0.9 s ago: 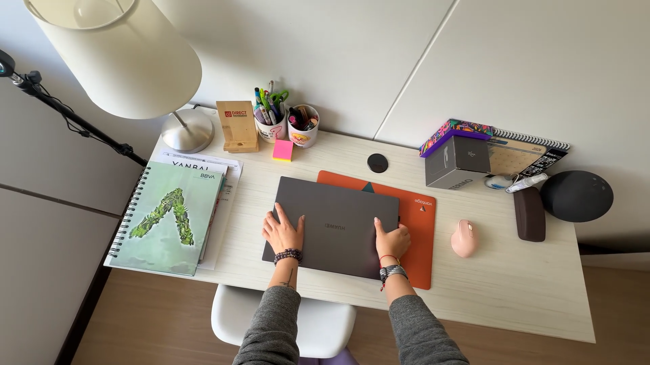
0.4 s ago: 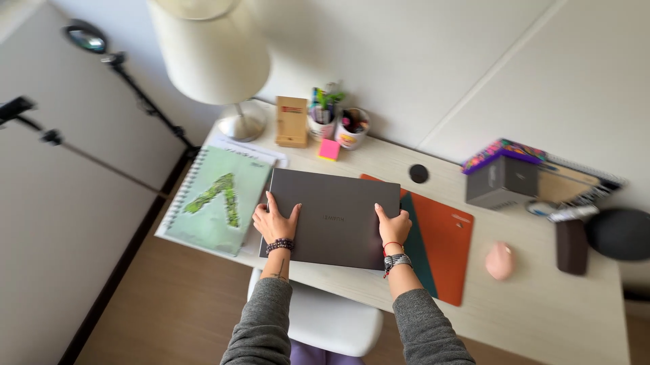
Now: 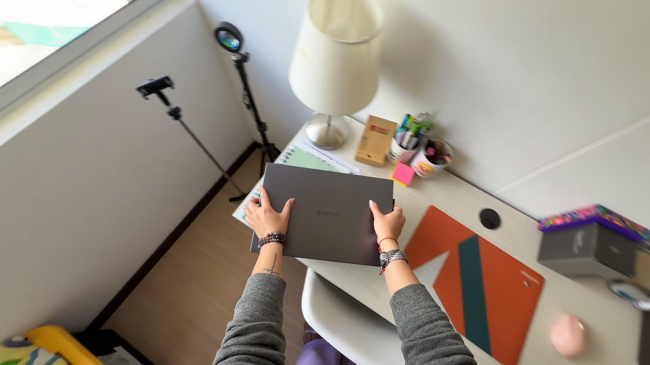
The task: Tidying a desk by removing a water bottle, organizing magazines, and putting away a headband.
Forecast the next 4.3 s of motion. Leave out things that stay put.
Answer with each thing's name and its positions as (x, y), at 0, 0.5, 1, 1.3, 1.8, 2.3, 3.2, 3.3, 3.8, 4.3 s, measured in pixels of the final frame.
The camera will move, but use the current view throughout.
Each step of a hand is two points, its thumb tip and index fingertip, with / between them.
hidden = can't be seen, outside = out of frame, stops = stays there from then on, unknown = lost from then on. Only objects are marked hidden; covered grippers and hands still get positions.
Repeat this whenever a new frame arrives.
gray laptop: (324, 214) (297, 208) (291, 208) (293, 209) (294, 208) (294, 206) (295, 203) (294, 204) (293, 206) (286, 206)
left hand: (292, 201)/(260, 187) (264, 199)/(231, 189) (350, 208)/(346, 184) (302, 178)/(289, 158) (285, 180)/(267, 162) (363, 220)/(359, 196) (284, 198)/(262, 181) (310, 195)/(292, 174) (349, 189)/(336, 167) (415, 251)/(406, 227)
right hand: (371, 201)/(391, 208) (342, 194)/(357, 196) (359, 204)/(358, 198) (358, 204)/(353, 206) (364, 202)/(361, 201) (378, 200)/(359, 196) (373, 199)/(363, 197) (372, 200)/(361, 197) (386, 210)/(373, 203) (461, 271)/(482, 271)

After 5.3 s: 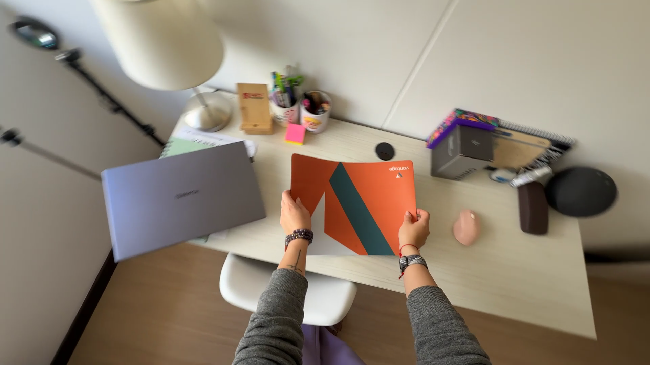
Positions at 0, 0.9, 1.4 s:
orange mouse pad with teal stripe: (353, 207) (193, 202) (194, 206)
left hand: (297, 198)/(290, 192) (131, 216)/(114, 213) (154, 204)/(126, 198)
right hand: (409, 213)/(416, 212) (272, 183)/(277, 180) (269, 189)/(280, 181)

